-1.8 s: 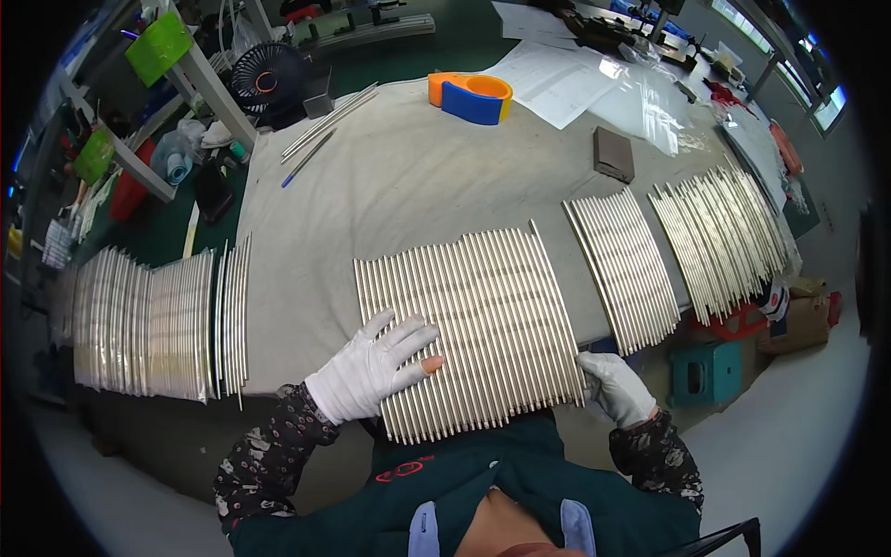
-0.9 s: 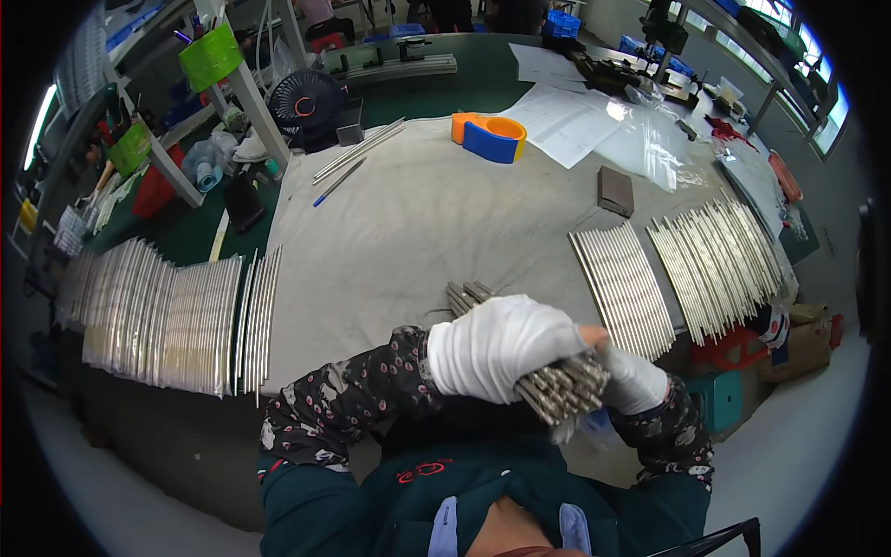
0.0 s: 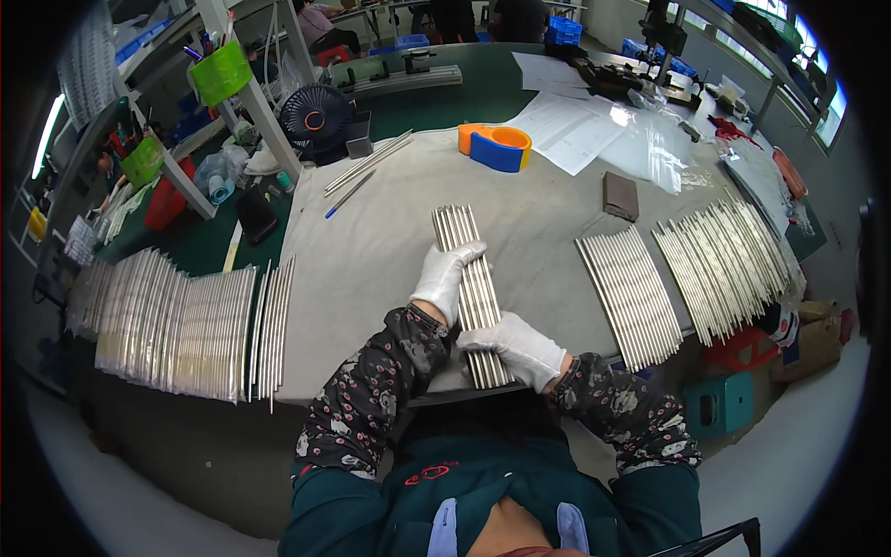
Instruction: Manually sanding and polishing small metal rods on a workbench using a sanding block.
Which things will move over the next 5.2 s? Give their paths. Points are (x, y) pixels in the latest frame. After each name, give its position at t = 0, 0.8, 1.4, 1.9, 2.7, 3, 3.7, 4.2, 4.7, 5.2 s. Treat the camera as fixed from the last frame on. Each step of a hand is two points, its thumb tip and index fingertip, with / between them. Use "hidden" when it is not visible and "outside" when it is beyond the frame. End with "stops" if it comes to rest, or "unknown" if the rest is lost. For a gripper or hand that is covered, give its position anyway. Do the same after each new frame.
large bunch of metal rods: (473, 295) (442, 332) (438, 329) stops
small bunch of metal rods: (631, 295) (631, 295) (631, 296) (615, 307) (578, 336) (686, 307) (567, 305) (554, 312) (567, 310) (555, 318)
left hand: (478, 243)/(474, 246) (379, 328)/(369, 299) (369, 378)/(360, 336) (584, 356)/(627, 302) (582, 383)/(597, 369) (670, 323)/(677, 299) (529, 302)/(532, 256) (564, 361)/(584, 309) (543, 376)/(570, 315) (548, 302)/(560, 256)
right hand: (455, 340)/(460, 338) (523, 324)/(548, 335) (638, 292)/(649, 281) (631, 306)/(651, 302) (614, 382)/(574, 406) (674, 347)/(660, 324) (558, 348)/(561, 330) (603, 319)/(607, 303) (598, 325)/(604, 282) (607, 387)/(612, 317)

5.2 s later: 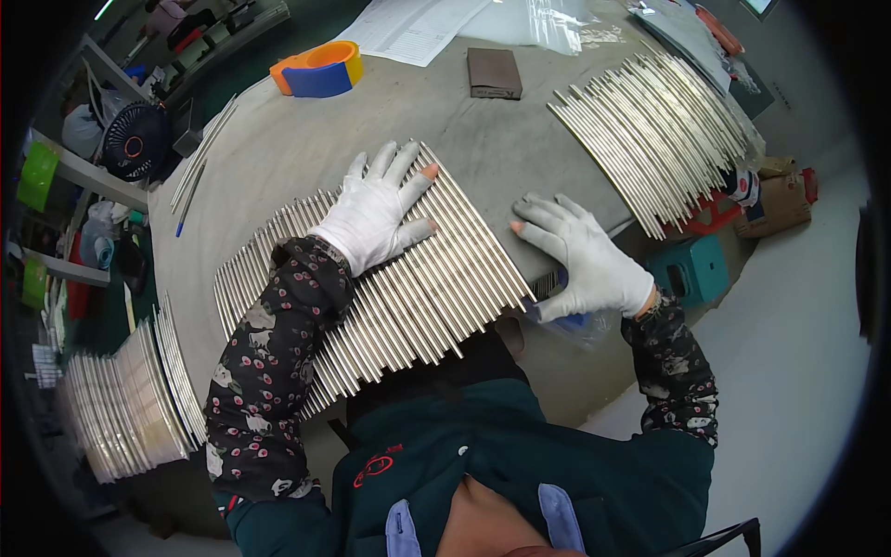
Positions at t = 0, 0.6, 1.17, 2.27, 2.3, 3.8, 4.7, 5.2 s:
brown sanding block: (494, 72) (494, 72) (494, 72) (494, 72) (494, 72) (514, 96) (557, 214) (500, 319)
left hand: (432, 227)/(431, 166) (460, 201)/(450, 144) (475, 188)/(465, 138) (472, 195)/(462, 142) (472, 195)/(463, 143) (415, 331)/(421, 256) (414, 313)/(423, 250) (416, 313)/(427, 253)
right hand: (535, 313)/(516, 225) (514, 316)/(516, 226) (503, 319)/(519, 226) (521, 331)/(541, 248) (520, 331)/(541, 248) (530, 99)/(543, 66) (548, 238)/(569, 182) (491, 352)/(491, 296)

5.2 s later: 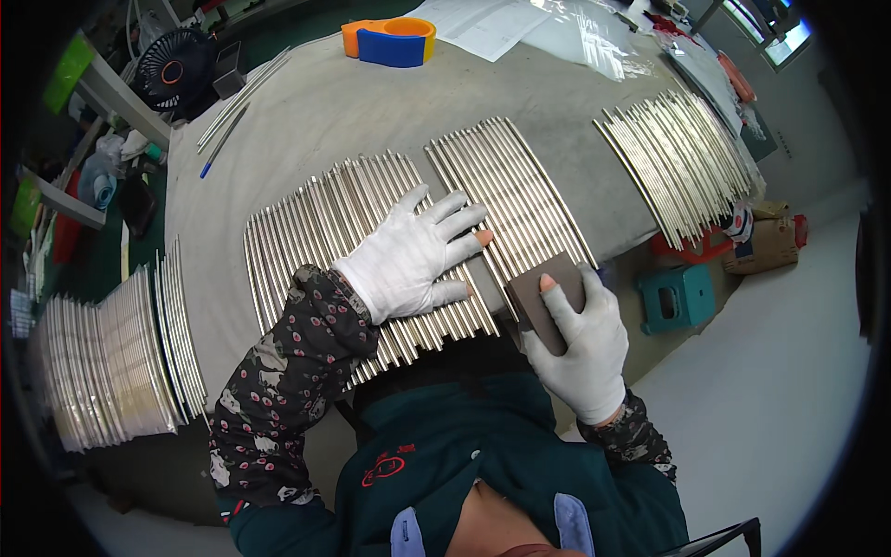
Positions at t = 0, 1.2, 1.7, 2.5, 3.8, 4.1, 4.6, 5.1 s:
small bunch of metal rods: (512, 209) (512, 209) (512, 209) (512, 209) (528, 208) (531, 207) (537, 203) (522, 206)
brown sanding block: (551, 301) (553, 306) (538, 289) (558, 311) (616, 311) (604, 302) (620, 299) (633, 278)
left hand: (462, 292)/(479, 234) (462, 300)/(478, 234) (462, 297)/(479, 233) (460, 296)/(476, 233) (495, 275)/(517, 209) (505, 269)/(526, 206) (533, 244)/(555, 188) (541, 239)/(552, 189)
right hand: (533, 334)/(546, 278) (538, 342)/(548, 287) (528, 323)/(535, 268) (542, 347)/(557, 291) (597, 343)/(616, 295) (588, 336)/(604, 286) (601, 334)/(621, 285) (613, 310)/(635, 263)

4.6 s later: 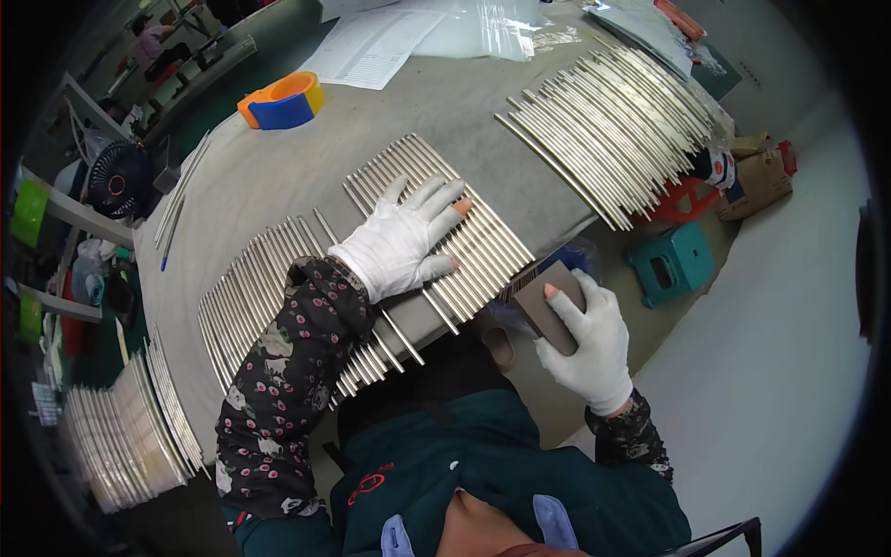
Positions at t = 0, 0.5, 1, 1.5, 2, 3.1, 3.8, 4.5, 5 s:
large bunch of metal rods: (295, 309) (295, 309) (295, 309) (295, 309) (295, 309) (312, 296) stops
brown sanding block: (553, 305) (565, 279) (576, 294) (548, 254) (502, 345) (485, 353) (454, 355) (451, 372) (416, 325)
left hand: (451, 266)/(465, 202) (460, 258)/(464, 202) (463, 254)/(470, 199) (467, 255)/(472, 198) (480, 237)/(478, 176) (408, 267)/(409, 207) (320, 247)/(304, 192) (335, 241)/(313, 194) (359, 248)/(312, 192)
right hand: (542, 342)/(551, 290) (552, 315)/(563, 264) (573, 325)/(574, 281) (537, 281)/(545, 232) (503, 377)/(498, 330) (480, 388)/(481, 341) (452, 388)/(450, 341) (452, 405)/(445, 357) (417, 356)/(406, 307)

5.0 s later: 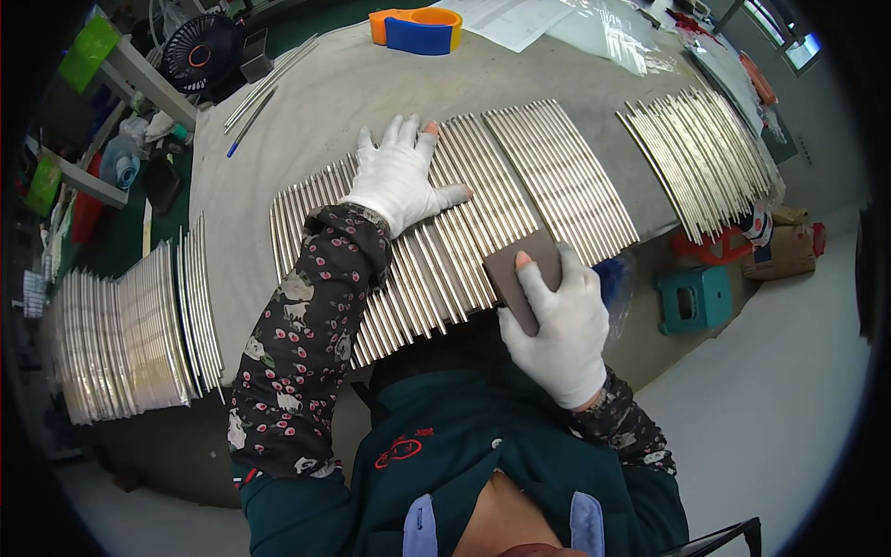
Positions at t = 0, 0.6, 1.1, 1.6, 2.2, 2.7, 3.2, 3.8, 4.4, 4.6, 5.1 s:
brown sanding block: (525, 278) (558, 318) (517, 270) (525, 284) (548, 308) (565, 309) (554, 319) (543, 340) (490, 359) (471, 365) (458, 363)
left hand: (466, 194)/(426, 126) (468, 195)/(428, 128) (464, 194)/(425, 126) (462, 195)/(422, 129) (457, 198)/(419, 132) (464, 198)/(423, 131) (483, 185)/(437, 121) (472, 158)/(448, 96) (456, 207)/(445, 145) (438, 185)/(428, 124) (387, 194)/(382, 145)
right hand: (512, 313)/(524, 257) (543, 358)/(553, 302) (508, 304)/(517, 248) (512, 322)/(521, 264) (535, 347)/(546, 289) (555, 349)/(569, 291) (540, 353)/(557, 303) (530, 378)/(543, 324) (495, 392)/(483, 355) (491, 377)/(464, 370) (480, 370)/(446, 376)

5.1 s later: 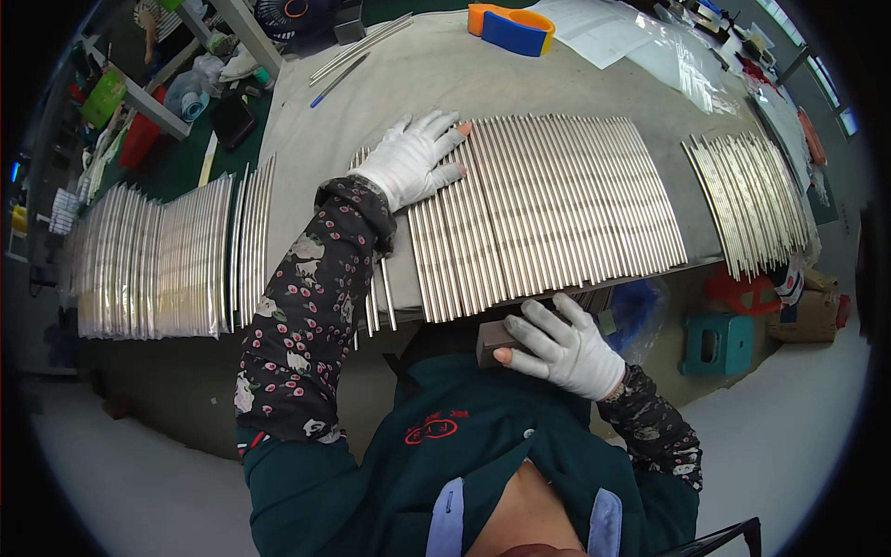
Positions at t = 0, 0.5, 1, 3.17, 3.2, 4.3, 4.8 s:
brown sanding block: (504, 345) (479, 365) (467, 370) (504, 330) (517, 319) (499, 277) (532, 343)
left hand: (463, 173)/(465, 127) (453, 175)/(453, 125) (442, 235)/(454, 169) (448, 223)/(457, 168) (448, 223)/(457, 168) unknown
right hand: (522, 357)/(493, 354) (502, 377)/(473, 371) (491, 380)/(468, 370) (508, 366)/(505, 318) (515, 361)/(527, 298) (478, 312)/(494, 254) (517, 392)/(518, 332)

